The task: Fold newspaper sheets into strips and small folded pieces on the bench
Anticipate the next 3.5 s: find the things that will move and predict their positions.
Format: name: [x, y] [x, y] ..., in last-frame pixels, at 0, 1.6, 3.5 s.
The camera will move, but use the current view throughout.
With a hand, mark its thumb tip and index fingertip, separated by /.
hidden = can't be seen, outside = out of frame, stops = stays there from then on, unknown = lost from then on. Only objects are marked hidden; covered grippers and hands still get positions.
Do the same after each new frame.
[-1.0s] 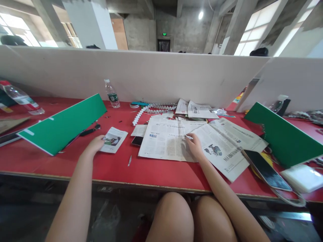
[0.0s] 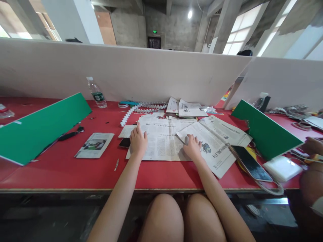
large newspaper sheet with red masthead: [215, 142] [171, 159] [181, 147]
left hand: [145, 132]/[140, 123] [159, 134]/[158, 130] [156, 133]/[160, 133]
right hand: [186, 146]/[187, 135] [150, 202]/[146, 204] [207, 152]/[205, 155]

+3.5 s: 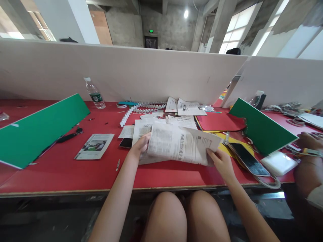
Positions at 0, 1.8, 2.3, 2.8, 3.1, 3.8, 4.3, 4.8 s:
large newspaper sheet with red masthead: [182, 146] [182, 134] [175, 155] [171, 136] [170, 138] [169, 152] [169, 160] [171, 158]
left hand: [157, 132]/[160, 132] [149, 125]/[157, 127] [165, 146]/[168, 140] [160, 133]/[160, 131] [159, 132]/[159, 131] [152, 127]/[151, 130] [158, 130]/[158, 132] [157, 129]/[154, 135]
right hand: [207, 150]/[205, 152] [207, 132]/[206, 135] [187, 130]/[189, 133] [189, 128]/[185, 128] [186, 129]/[184, 127] [180, 136]/[177, 134] [185, 130]/[183, 132] [188, 129]/[188, 131]

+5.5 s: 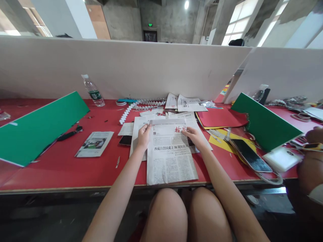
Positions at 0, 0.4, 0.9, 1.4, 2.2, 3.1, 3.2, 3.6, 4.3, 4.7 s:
large newspaper sheet with red masthead: [171, 150] [171, 150] [167, 145] [171, 134] [168, 130] [168, 128] [165, 127] [161, 124] [157, 119] [158, 119]

